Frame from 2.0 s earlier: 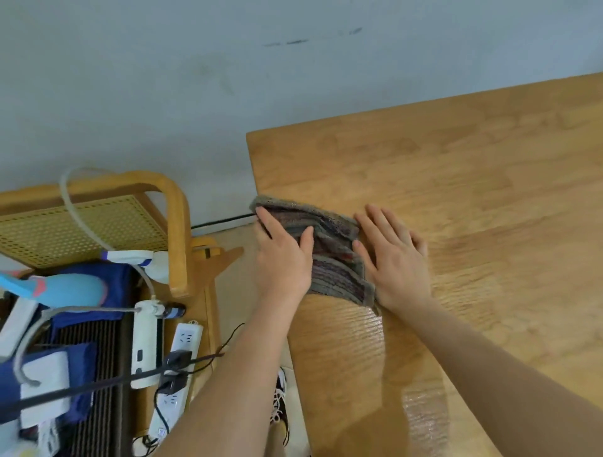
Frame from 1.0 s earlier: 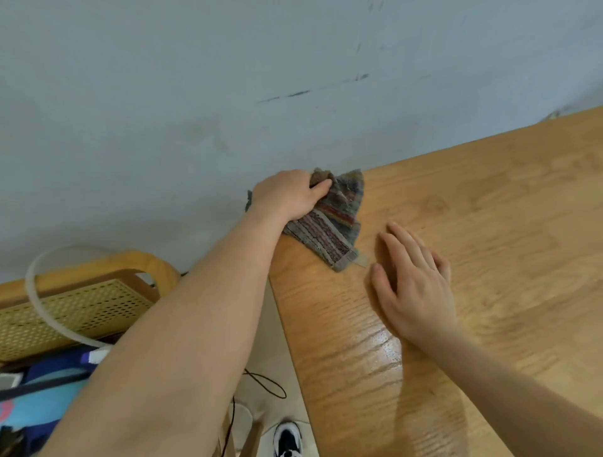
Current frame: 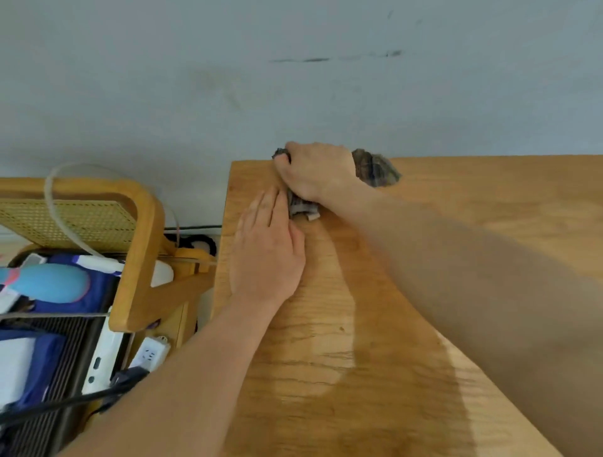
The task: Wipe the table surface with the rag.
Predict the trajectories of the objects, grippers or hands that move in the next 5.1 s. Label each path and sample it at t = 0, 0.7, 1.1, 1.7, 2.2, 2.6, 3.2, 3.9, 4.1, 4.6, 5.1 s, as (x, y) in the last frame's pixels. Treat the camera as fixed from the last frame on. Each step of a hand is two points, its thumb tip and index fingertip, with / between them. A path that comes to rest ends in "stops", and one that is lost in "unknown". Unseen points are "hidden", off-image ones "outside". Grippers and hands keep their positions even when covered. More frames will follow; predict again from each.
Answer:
gray striped rag: (361, 170) (353, 198) (518, 174) outside outside (525, 197) outside outside outside outside outside
left hand: (291, 219)/(279, 191) (292, 220)/(280, 189) (376, 222)/(351, 182) (487, 232)/(447, 195) (485, 237)/(444, 199) (475, 237)/(441, 202) outside outside outside outside outside
right hand: (284, 151)/(293, 157) (334, 146)/(346, 163) (436, 145)/(440, 173) (519, 140)/(515, 164) outside (521, 144)/(524, 171) (595, 143)/(594, 167) outside outside outside outside

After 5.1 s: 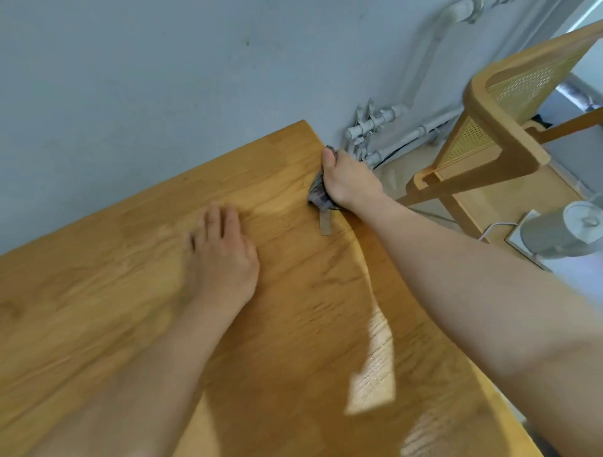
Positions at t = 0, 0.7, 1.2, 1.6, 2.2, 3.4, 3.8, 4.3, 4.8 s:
gray striped rag: (320, 188) (356, 251) (386, 309) outside outside outside outside outside outside
left hand: (243, 231)/(227, 200) (312, 249)/(303, 215) (332, 275)/(325, 234) (403, 385)/(398, 331) (409, 385)/(405, 330) outside outside outside outside
right hand: (327, 148)/(332, 168) (369, 206)/(367, 221) (410, 259)/(408, 273) (546, 428)/(516, 450) outside outside outside outside outside

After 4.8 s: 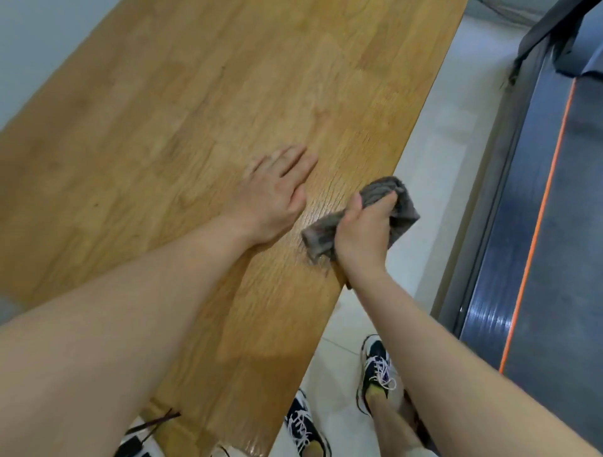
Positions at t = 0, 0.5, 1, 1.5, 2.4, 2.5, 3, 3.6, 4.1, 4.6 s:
gray striped rag: (353, 215) (318, 289) (289, 344) (263, 406) (296, 445) outside outside outside outside outside
left hand: (303, 186)/(312, 154) (229, 244)/(236, 207) (225, 239)/(235, 204) (221, 240)/(234, 204) (222, 243)/(235, 208) (240, 268)/(255, 242) outside outside outside outside
right hand: (362, 190)/(392, 191) (331, 264)/(361, 255) (300, 320)/(345, 299) (274, 385)/(320, 353) (300, 397)/(299, 383) (309, 417)/(292, 409) (64, 300)/(55, 286) (42, 271)/(33, 243) (49, 271)/(49, 245) (43, 271)/(47, 244)

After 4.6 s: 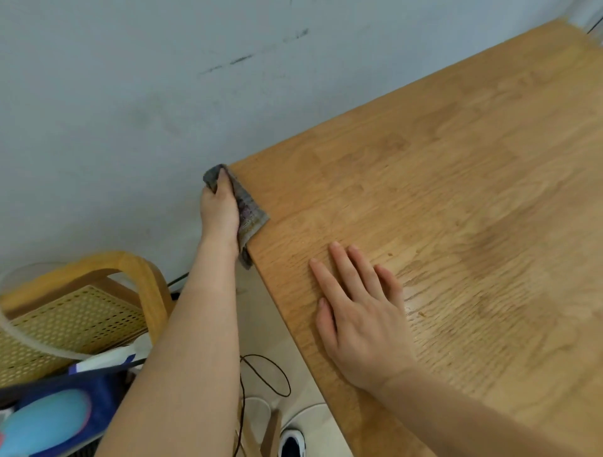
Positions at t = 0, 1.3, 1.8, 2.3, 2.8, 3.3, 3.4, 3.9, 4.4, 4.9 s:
gray striped rag: (242, 209) (299, 300) (317, 313) (376, 415) outside outside outside outside outside outside
left hand: (225, 168)/(235, 177) (300, 274)/(265, 270) (301, 277)/(279, 282) (342, 370)/(319, 359) outside outside outside outside outside/(529, 414) outside/(515, 411)
right hand: (321, 297)/(318, 260) (366, 306)/(346, 269) (370, 314)/(348, 273) (422, 377)/(397, 325) outside/(515, 421) outside outside outside outside outside

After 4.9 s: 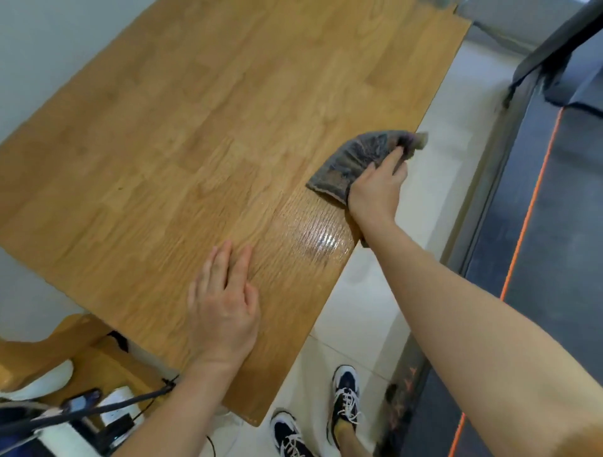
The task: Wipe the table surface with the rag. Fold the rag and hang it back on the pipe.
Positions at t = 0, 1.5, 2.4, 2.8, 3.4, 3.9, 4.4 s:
gray striped rag: (360, 163) (423, 37) outside outside outside outside (360, 7)
left hand: (244, 281)/(244, 248) (359, 64)/(360, 56) (284, 4)/(281, 4) (271, 0)/outside (320, 14)/(305, 10) (333, 37)/(309, 9) (403, 38)/(396, 36)
right hand: (373, 166)/(401, 150) (445, 10)/(441, 30) outside outside (328, 24)/(304, 25) (323, 8)/outside (427, 12)/(413, 3)

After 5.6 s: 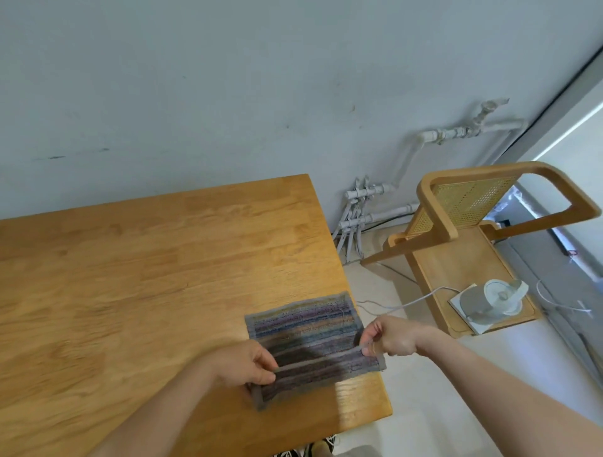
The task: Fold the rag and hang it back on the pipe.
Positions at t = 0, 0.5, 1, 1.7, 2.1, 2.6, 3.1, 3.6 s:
gray striped rag: (311, 347) (304, 336) (304, 332) (359, 299) (450, 189) (464, 132) (440, 131) (432, 135)
left hand: (275, 374)/(279, 373) (252, 315)/(256, 313) (260, 315)/(258, 310) (339, 294)/(333, 294) (413, 192)/(411, 185) (434, 121)/(430, 115) (420, 132)/(417, 126) (406, 147)/(410, 139)
right hand: (365, 351)/(366, 353) (346, 298)/(344, 299) (355, 302)/(347, 287) (393, 283)/(395, 281) (496, 181)/(505, 169) (490, 114)/(491, 115) (461, 116)/(462, 116) (456, 119)/(460, 120)

